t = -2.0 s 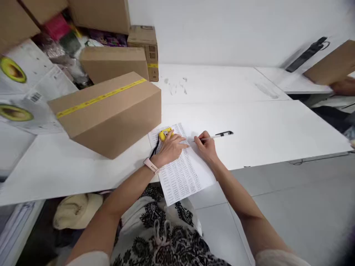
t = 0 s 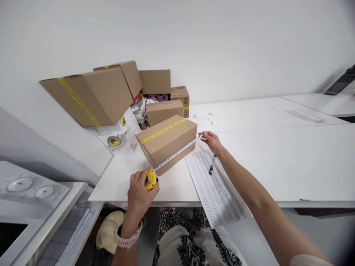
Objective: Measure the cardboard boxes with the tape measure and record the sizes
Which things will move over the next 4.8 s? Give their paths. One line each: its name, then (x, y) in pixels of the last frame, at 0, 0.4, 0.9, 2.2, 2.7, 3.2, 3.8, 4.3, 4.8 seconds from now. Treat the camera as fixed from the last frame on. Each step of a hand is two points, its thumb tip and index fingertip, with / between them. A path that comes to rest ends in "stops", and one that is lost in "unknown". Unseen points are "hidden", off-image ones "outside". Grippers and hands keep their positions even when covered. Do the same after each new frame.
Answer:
cardboard box with yellow tape: (168, 143) (166, 139) (180, 154) (179, 158) stops
yellow tape measure: (151, 179) (150, 171) (134, 164) (134, 157) (136, 171) (218, 231) (198, 191) (197, 189) (181, 207)
left hand: (155, 181)/(152, 167) (156, 172)/(153, 163) unknown
right hand: (203, 131)/(203, 135) (193, 134)/(194, 138) (201, 131)/(210, 139) (198, 138)/(205, 142) (206, 114)/(211, 119) unknown

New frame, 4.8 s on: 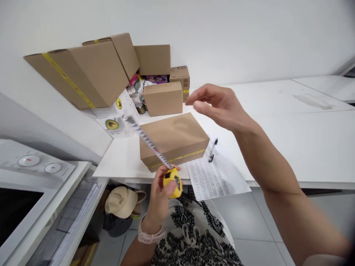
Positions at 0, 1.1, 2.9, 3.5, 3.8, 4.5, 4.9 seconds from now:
cardboard box with yellow tape: (174, 140) (168, 128) hidden (165, 121) stops
yellow tape measure: (172, 183) (135, 157) (167, 138) (186, 153) (199, 153) (194, 146) (191, 143)
black and clear pen: (213, 150) (213, 150) (213, 150) (213, 150) (215, 151) (258, 134) (237, 144)
left hand: (175, 179)/(172, 169) (133, 142)/(141, 144) (170, 125)/(171, 130) (195, 156)/(190, 141) (208, 162)/(198, 137) (204, 148)/(206, 137) (213, 153)/(214, 143)
right hand: (193, 104)/(191, 105) (193, 124)/(197, 117) unknown

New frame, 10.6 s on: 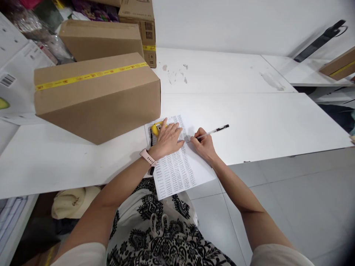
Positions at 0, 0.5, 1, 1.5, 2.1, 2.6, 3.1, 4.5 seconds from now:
cardboard box with yellow tape: (101, 95) (101, 95) (101, 95) (101, 95) (101, 95) (101, 95) (101, 95) (120, 139)
yellow tape measure: (156, 129) (156, 129) (156, 129) (156, 129) (163, 128) (141, 162) (51, 164) (22, 139)
black and clear pen: (210, 133) (211, 133) (211, 133) (207, 141) (180, 144) stops
left hand: (184, 140)/(184, 132) (184, 140)/(185, 132) (184, 140)/(184, 131) (181, 138)/(184, 130) (166, 136)/(161, 116) (147, 169)/(140, 138) (67, 167)/(63, 146) (16, 130)/(46, 135)
right hand: (191, 138)/(196, 139) (191, 138)/(197, 139) (191, 138)/(197, 139) (198, 131)/(197, 128) (199, 129)/(196, 123) (151, 158)/(150, 152) (168, 107)/(172, 105) (159, 99)/(167, 104)

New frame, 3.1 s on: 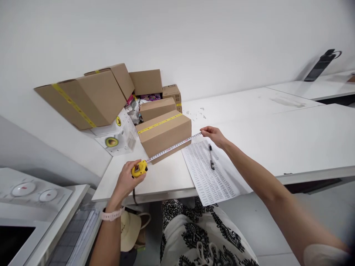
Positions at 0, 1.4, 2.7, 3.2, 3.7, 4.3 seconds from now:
cardboard box with yellow tape: (165, 136) (176, 151) stops
yellow tape measure: (139, 169) (137, 152) (133, 159) (196, 203) (228, 199) (232, 206)
left hand: (144, 172)/(142, 161) (140, 147)/(143, 151) (138, 152)/(138, 160) (199, 200)/(194, 178) (233, 194)/(215, 173) (238, 202)/(222, 189)
right hand: (199, 132)/(201, 132) (193, 129)/(198, 131) (192, 130)/(198, 133) (166, 121)/(171, 119) (168, 134)/(168, 129) (170, 134)/(170, 128)

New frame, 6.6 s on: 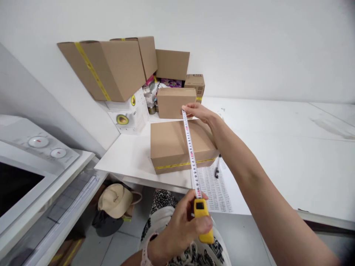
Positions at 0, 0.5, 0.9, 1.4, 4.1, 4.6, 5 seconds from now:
cardboard box with yellow tape: (183, 146) (183, 146) (186, 147) (185, 158) (184, 162) (173, 151) (170, 124)
yellow tape measure: (203, 220) (148, 187) (137, 168) (174, 240) hidden (190, 218) (183, 189)
left hand: (216, 223)/(208, 204) (149, 185)/(148, 171) (131, 161)/(140, 153) (169, 227)/(186, 203) unknown
right hand: (181, 109)/(185, 112) (220, 142)/(214, 146) (220, 144)/(219, 132) (214, 132)/(211, 127) (199, 124)/(192, 112) (189, 162)/(185, 139) (200, 113)/(207, 94)

